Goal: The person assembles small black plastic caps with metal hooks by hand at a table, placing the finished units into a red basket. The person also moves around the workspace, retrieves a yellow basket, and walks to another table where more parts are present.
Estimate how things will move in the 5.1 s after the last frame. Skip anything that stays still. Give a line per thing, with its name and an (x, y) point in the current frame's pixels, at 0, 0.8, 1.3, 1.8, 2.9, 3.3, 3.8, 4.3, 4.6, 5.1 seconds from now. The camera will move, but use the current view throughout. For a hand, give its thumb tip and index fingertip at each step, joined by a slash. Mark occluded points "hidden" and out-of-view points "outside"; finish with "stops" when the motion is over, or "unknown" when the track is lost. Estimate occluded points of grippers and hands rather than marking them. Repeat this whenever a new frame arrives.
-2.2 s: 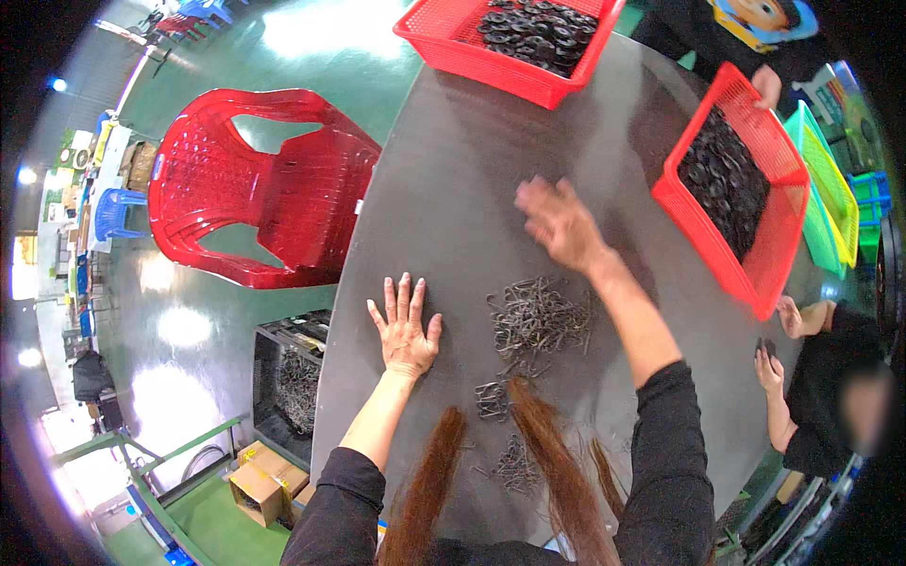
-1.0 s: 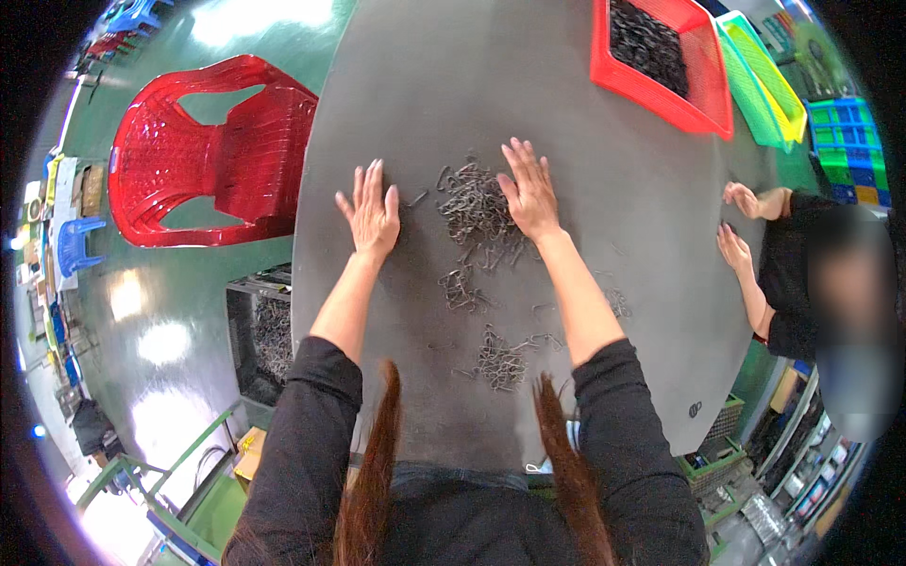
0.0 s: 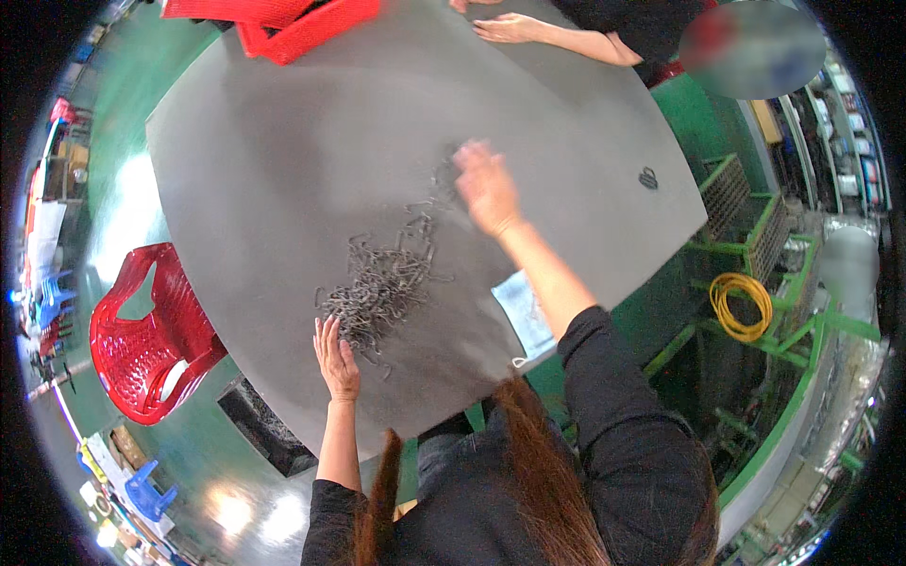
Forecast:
pile of thin dark hook-shaped pieces: (377, 290) (369, 293) (369, 293) (369, 293) (335, 340) (332, 349) (341, 354) (310, 395) (280, 431) hidden
small black plastic loop piece: (648, 178) (637, 177) (614, 169) outside outside (314, 8) hidden hidden hidden hidden
left hand: (345, 343)/(339, 323) (408, 334)/(399, 313) (416, 355)/(405, 334) (405, 374)/(397, 361) (351, 307)/(322, 298) (347, 318)/(320, 310) (422, 285)/(402, 262) (303, 364)/(279, 358) (275, 408)/(258, 400) (424, 335)/(407, 313)
right hand: (468, 185)/(466, 161) (634, 188)/(640, 173) (605, 175)/(607, 173) outside/(428, 1) (333, 6)/(342, 10) (307, 12)/(323, 9) outside (460, 75)/(455, 57) (513, 170)/(507, 149) (502, 284)/(497, 260)

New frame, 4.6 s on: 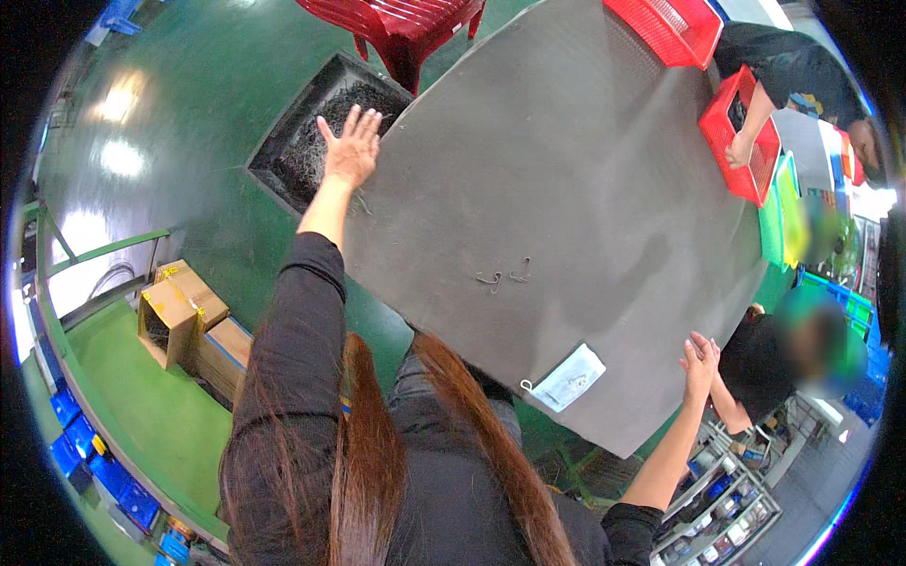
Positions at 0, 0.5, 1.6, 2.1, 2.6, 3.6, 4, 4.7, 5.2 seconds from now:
left hand: (374, 138)/(377, 114) (526, 297)/(548, 279) (375, 172)/(384, 147) (456, 415)/(461, 405) (399, 360)/(403, 347) (334, 353)/(335, 350) (297, 353)/(301, 350) (141, 158)/(147, 155) (212, 25)/(218, 27)
right hand: (688, 341)/(693, 332) (642, 364)/(649, 353) (431, 452)/(434, 451) (391, 449)/(390, 445) (401, 462)/(400, 459) (515, 410)/(515, 406) (426, 319)/(431, 305) (372, 249)/(407, 240) (349, 131)/(377, 131)

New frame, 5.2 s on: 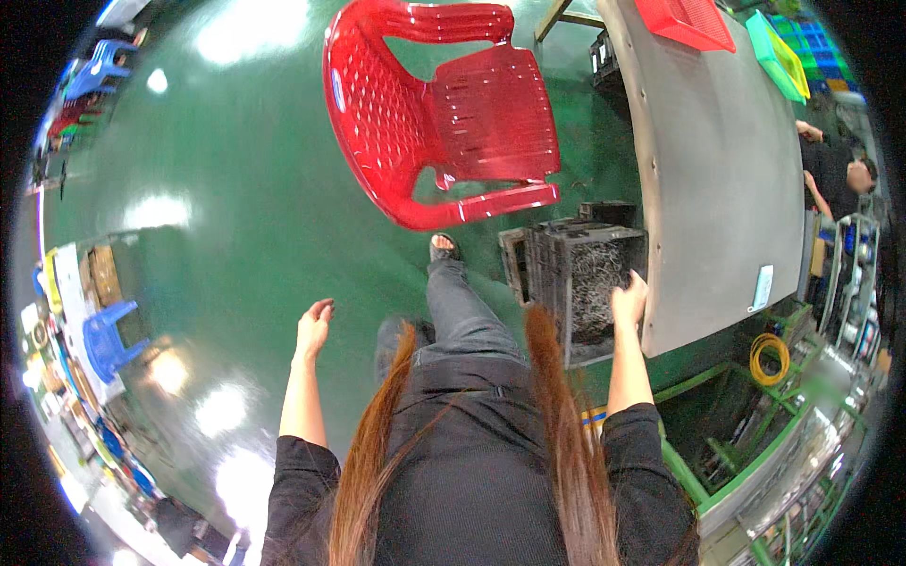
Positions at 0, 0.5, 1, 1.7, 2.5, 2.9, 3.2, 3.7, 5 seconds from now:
red plastic armchair: (442, 116) (460, 132) (441, 140) (357, 191) (382, 154) (418, 162) (436, 167) (421, 171) hidden
small black plastic cap: hidden hidden hidden hidden hidden (580, 141) (571, 142) (577, 138) (575, 201)
left hand: (326, 313)/(329, 306) (201, 175)/(205, 174) outside outside (560, 120)/(559, 121) (574, 143)/(584, 142) (568, 147)/(573, 145) (575, 142)/(578, 141) (573, 203)/(576, 202)
right hand: (617, 288)/(631, 272) (465, 214)/(489, 221) (372, 185)/(384, 200) (240, 254)/(238, 275) (471, 90)/(472, 107) (511, 134)/(513, 149) (534, 151)/(536, 164) (498, 119)/(497, 132) unknown

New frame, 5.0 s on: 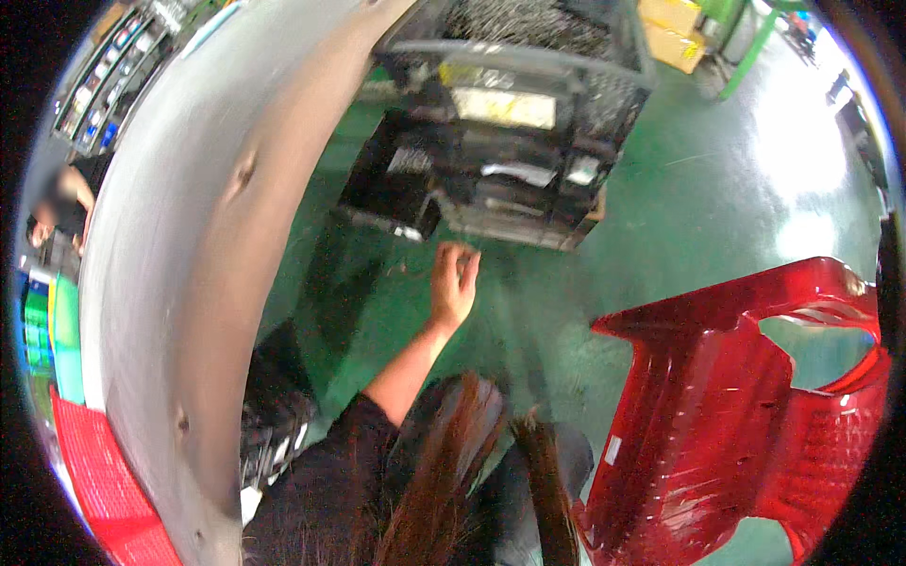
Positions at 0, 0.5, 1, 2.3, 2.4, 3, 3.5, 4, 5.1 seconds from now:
red plastic armchair: hidden (715, 421) (710, 428) (761, 515) (760, 518) outside hidden hidden hidden
small black plastic cap: (463, 262) (381, 197) hidden hidden hidden hidden hidden hidden hidden
left hand: (470, 260)/(462, 258) (385, 190)/(379, 187) (412, 361)/(405, 352) outside unknown

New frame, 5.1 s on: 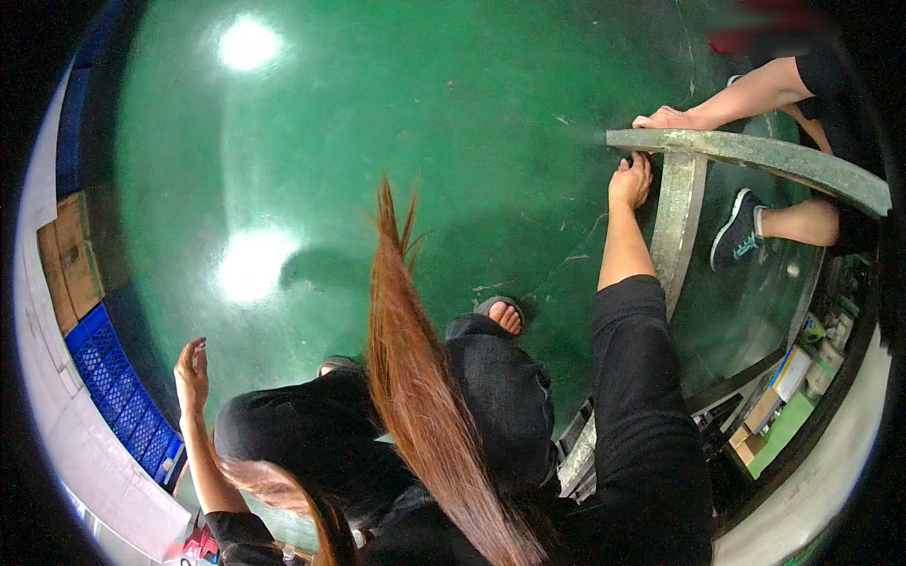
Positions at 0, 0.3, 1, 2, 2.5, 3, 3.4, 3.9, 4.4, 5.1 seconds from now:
handful of black plastic caps: (630, 161) (618, 187) hidden hidden hidden hidden outside hidden hidden outside
left hand: (199, 352)/(201, 341) (164, 316)/(168, 302) unknown
right hand: (623, 162)/(635, 150) (613, 172)/(609, 174) unknown

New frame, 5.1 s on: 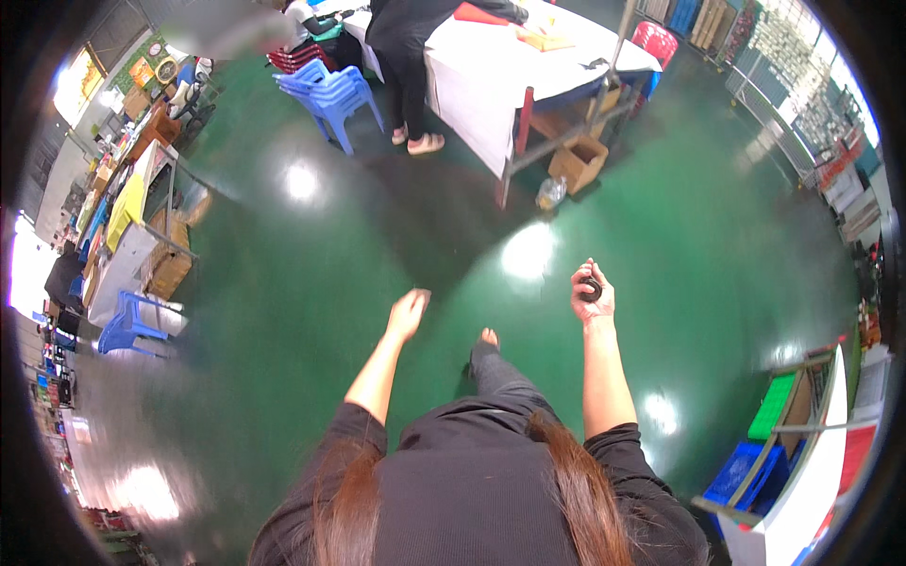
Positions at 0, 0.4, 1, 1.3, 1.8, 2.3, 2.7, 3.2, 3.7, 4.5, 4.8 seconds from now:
handful of black plastic caps: (590, 289) (517, 83) (486, 55) (418, 51) (358, 33) (372, 19) (408, 11) hidden hidden hidden hidden
left hand: (423, 297)/(427, 295) (345, 365)/(345, 370) (349, 77)/(350, 77) (364, 146)/(362, 153) (326, 120)/(327, 125) (279, 122)/(280, 125) (280, 138)/(283, 141) (284, 115)/(287, 118) (291, 116)/(291, 123) (319, 103)/(321, 107) (364, 86)/(366, 91)
right hand: (597, 263)/(592, 260) (519, 70)/(516, 69) (484, 49)/(482, 49) (407, 50)/(403, 53) (353, 28)/(349, 30) (370, 13)/(369, 14) (407, 8)/(407, 9) outside (350, 24)/(348, 24) (463, 57)/(466, 59) (469, 55)/(473, 57)

